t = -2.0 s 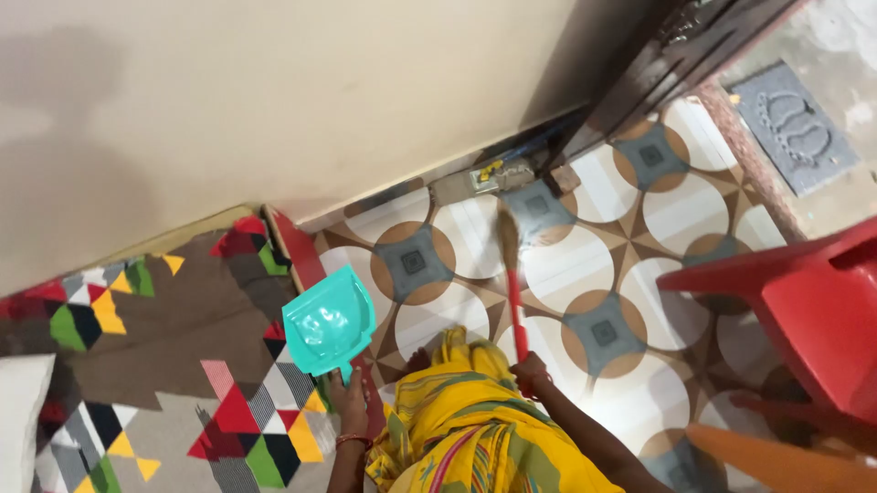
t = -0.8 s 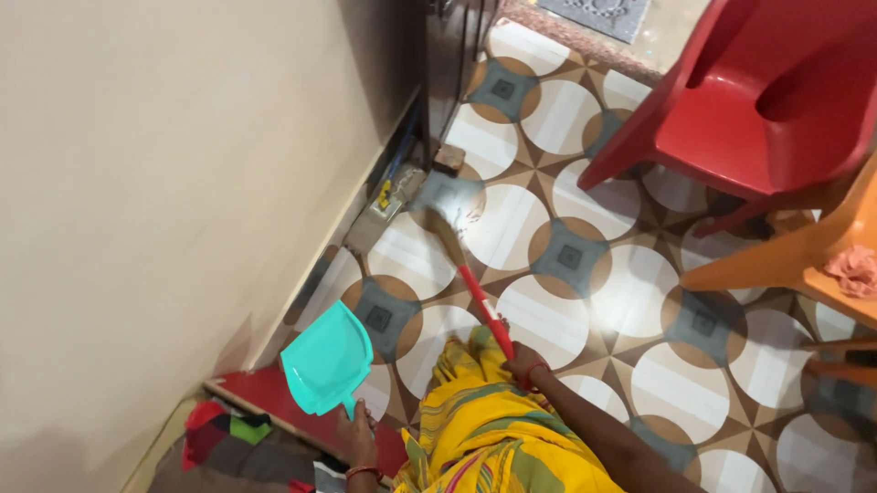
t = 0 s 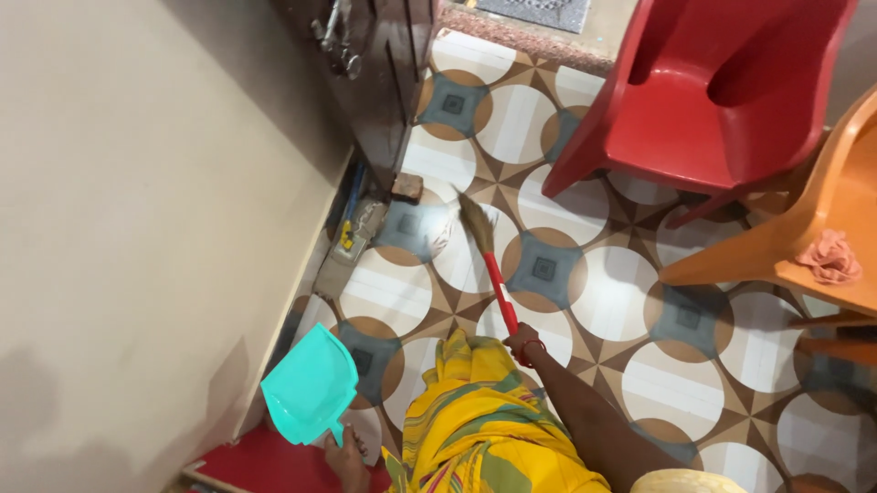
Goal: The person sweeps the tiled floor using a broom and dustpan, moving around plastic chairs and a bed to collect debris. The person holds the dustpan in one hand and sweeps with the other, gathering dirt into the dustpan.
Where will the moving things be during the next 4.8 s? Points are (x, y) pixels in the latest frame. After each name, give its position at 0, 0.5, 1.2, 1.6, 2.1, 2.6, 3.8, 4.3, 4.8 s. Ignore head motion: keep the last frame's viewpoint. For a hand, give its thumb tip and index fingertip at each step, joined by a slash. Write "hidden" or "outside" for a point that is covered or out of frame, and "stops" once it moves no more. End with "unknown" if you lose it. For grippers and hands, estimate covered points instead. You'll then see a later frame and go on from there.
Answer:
turquoise plastic dustpan: (310, 386) (349, 301) (390, 206) (401, 153) (434, 165) (404, 127) (486, 186) (536, 214) (582, 253)
red-handled grass broom: (493, 273) (482, 315) (504, 293) (500, 335) (385, 406) (444, 266) (494, 360) (544, 387) (528, 481)
left hand: (347, 416)/(346, 422) (372, 347)/(368, 350) (389, 256)/(382, 259) (381, 196)/(374, 196) (390, 191)/(386, 188) (369, 160)/(372, 154) (444, 208)/(437, 210) (493, 235)/(484, 235) (527, 271)/(519, 266)
right hand: (498, 340)/(508, 330) (518, 381)/(518, 369) (505, 386)/(517, 368) (426, 391)/(442, 398) (359, 361)/(354, 355) (384, 299)/(392, 304) (435, 359)/(433, 364) (473, 390)/(471, 397) (490, 433)/(483, 437)

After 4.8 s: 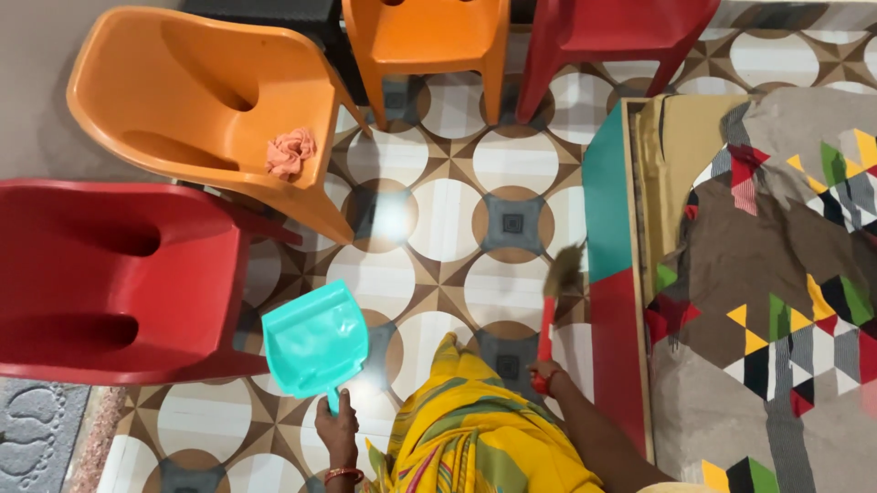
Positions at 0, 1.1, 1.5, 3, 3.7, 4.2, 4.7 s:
turquoise plastic dustpan: (317, 341) (341, 237) (326, 212) (385, 116) (399, 116) (382, 120) (365, 97)
red-handled grass broom: (548, 315) (572, 257) (467, 212) (491, 127) (558, 113) (497, 90) (493, 74)
left hand: (345, 391)/(344, 398) (369, 281)/(368, 290) (354, 250)/(354, 261) (412, 153)/(410, 164) (433, 149)/(432, 161) (422, 147)/(422, 158) (404, 123)/(405, 134)
right hand: (521, 360)/(526, 365) (537, 299)/(541, 303) (492, 273)/(495, 267) (532, 181)/(529, 172) (557, 166)/(562, 168) (542, 137)/(538, 126) (524, 116)/(525, 115)

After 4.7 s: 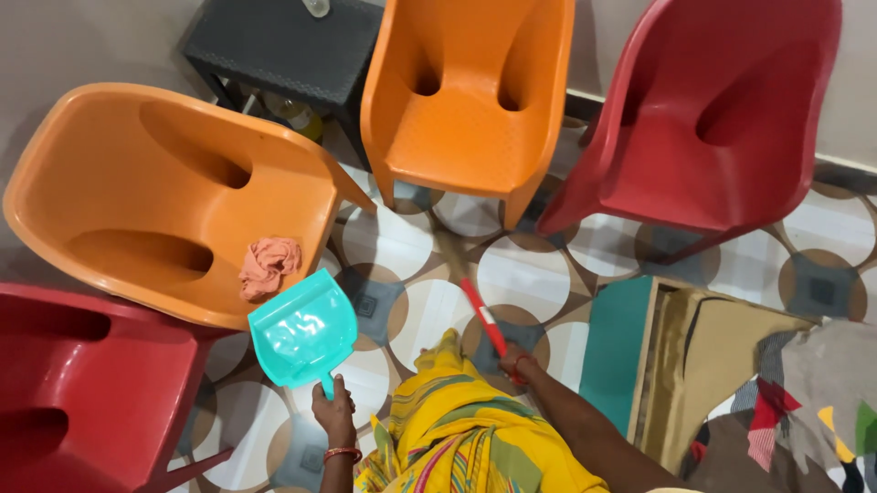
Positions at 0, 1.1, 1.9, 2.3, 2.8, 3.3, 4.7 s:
turquoise plastic dustpan: (303, 330) (313, 311) (360, 391) (366, 464) outside outside (465, 481)
red-handled grass broom: (473, 294) (476, 227) (428, 269) (415, 267) (419, 332) (419, 292) (386, 269)
left hand: (339, 374)/(339, 383) (357, 339)/(359, 347) (415, 393)/(418, 400) (426, 453)/(420, 464) outside outside (505, 435)/(515, 437)
right hand: (492, 363)/(496, 357) (492, 278)/(497, 277) (490, 302)/(491, 296) (475, 306)/(478, 305) (468, 355)/(472, 352) (457, 326)/(462, 324) (433, 272)/(435, 270)

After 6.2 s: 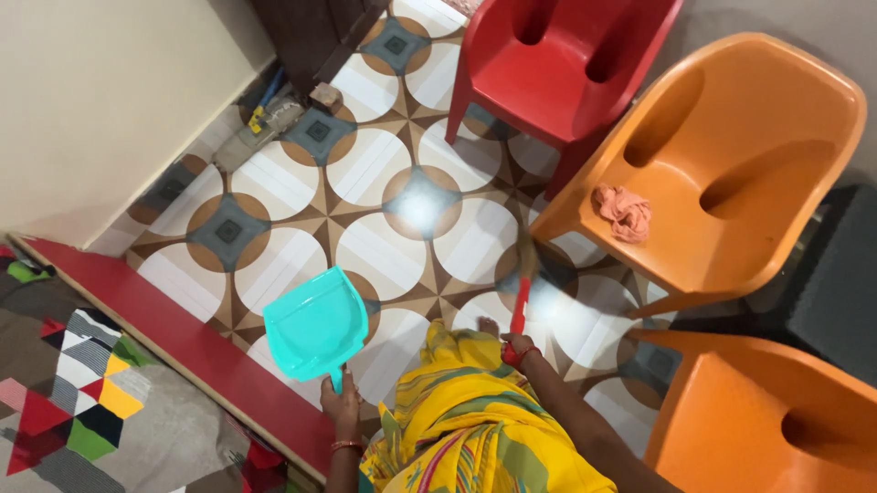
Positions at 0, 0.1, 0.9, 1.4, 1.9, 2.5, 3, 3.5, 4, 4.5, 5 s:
turquoise plastic dustpan: (315, 325) (310, 327) (348, 298) (354, 300) (345, 293) (348, 294) (311, 266) (284, 261) (250, 271) (256, 243) (253, 238)
red-handled grass broom: (522, 297) (513, 300) (549, 230) (473, 205) (493, 243) (428, 217) (443, 184) (387, 185) (385, 202) (396, 146) (343, 198)
left hand: (347, 365)/(345, 372) (343, 363)/(341, 371) (387, 335)/(374, 335) (399, 328)/(390, 333) (391, 320)/(388, 326) (393, 319)/(387, 322) (355, 291)/(347, 298) (326, 282)/(331, 292) (296, 290)/(299, 298) (295, 267)/(302, 277) (294, 254)/(298, 264)
right hand: (495, 328)/(496, 333) (489, 329)/(490, 333) (526, 270)/(528, 275) (517, 259)/(513, 246) (571, 266)/(558, 259) (488, 256)/(482, 244) (486, 229)/(487, 224) (438, 230)/(443, 226) (427, 236)/(435, 228) (414, 199)/(420, 198) (388, 211)/(393, 209)

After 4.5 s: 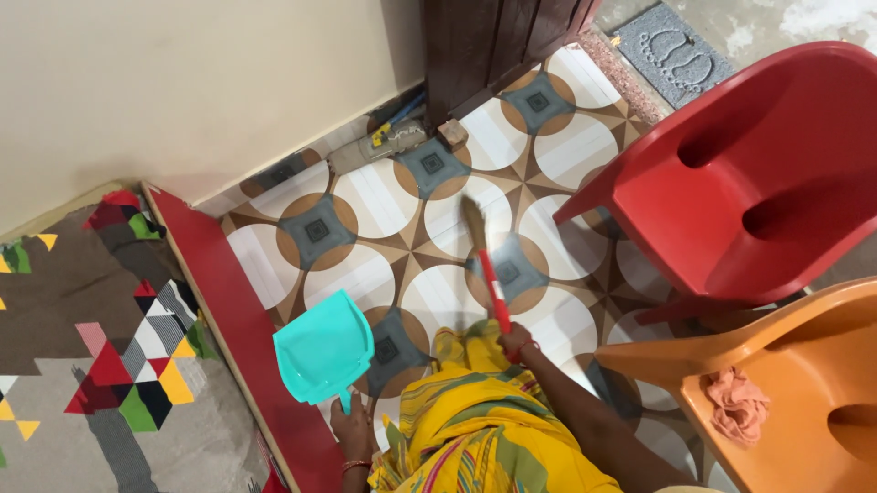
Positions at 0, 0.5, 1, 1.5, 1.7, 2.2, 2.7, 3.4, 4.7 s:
turquoise plastic dustpan: (323, 348) (323, 345) (347, 314) (330, 321) (320, 328) (333, 310) (339, 313) (302, 268) (314, 213)
red-handled grass broom: (489, 273) (420, 311) (535, 242) (422, 275) (434, 262) (499, 200) (420, 259) (449, 196) (468, 202)
left hand: (355, 388)/(357, 398) (359, 377)/(359, 387) (382, 351)/(385, 360) (371, 353)/(373, 362) (364, 357)/(368, 368) (374, 337)/(377, 344) (383, 338)/(385, 347) (341, 295)/(348, 305) (334, 253)/(330, 259)
right hand: (491, 337)/(496, 334) (462, 346)/(466, 339) (524, 296)/(529, 301) (470, 318)/(476, 309) (473, 305)/(476, 301) (495, 263)/(503, 268) (470, 291)/(472, 287) (467, 267)/(482, 254) (471, 271)/(479, 268)

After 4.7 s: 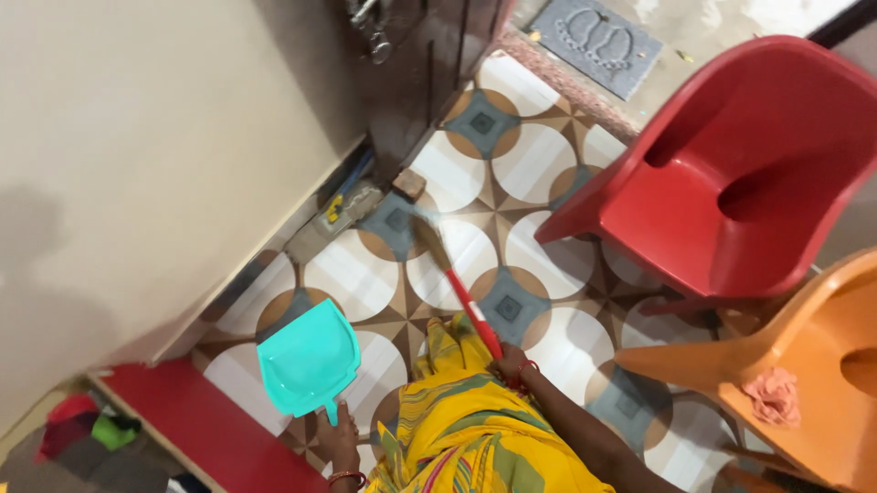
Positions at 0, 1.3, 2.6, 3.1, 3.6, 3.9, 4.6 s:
turquoise plastic dustpan: (308, 360) (390, 253) (408, 183) (394, 174) (385, 175) (382, 174) (381, 143)
red-handled grass broom: (458, 288) (546, 310) (521, 332) (504, 261) (487, 216) (522, 227) (540, 196)
left hand: (342, 396)/(339, 401) (411, 302)/(404, 307) (392, 227)/(386, 223) (383, 216)/(375, 218) (378, 220)/(371, 223) (380, 221)/(374, 227) (385, 189)/(380, 193)
right hand: (484, 361)/(490, 351) (588, 390)/(587, 375) (475, 374)/(473, 383) (468, 303)/(466, 312) (461, 268)/(466, 268) (474, 251)/(476, 254) (493, 222)/(495, 222)

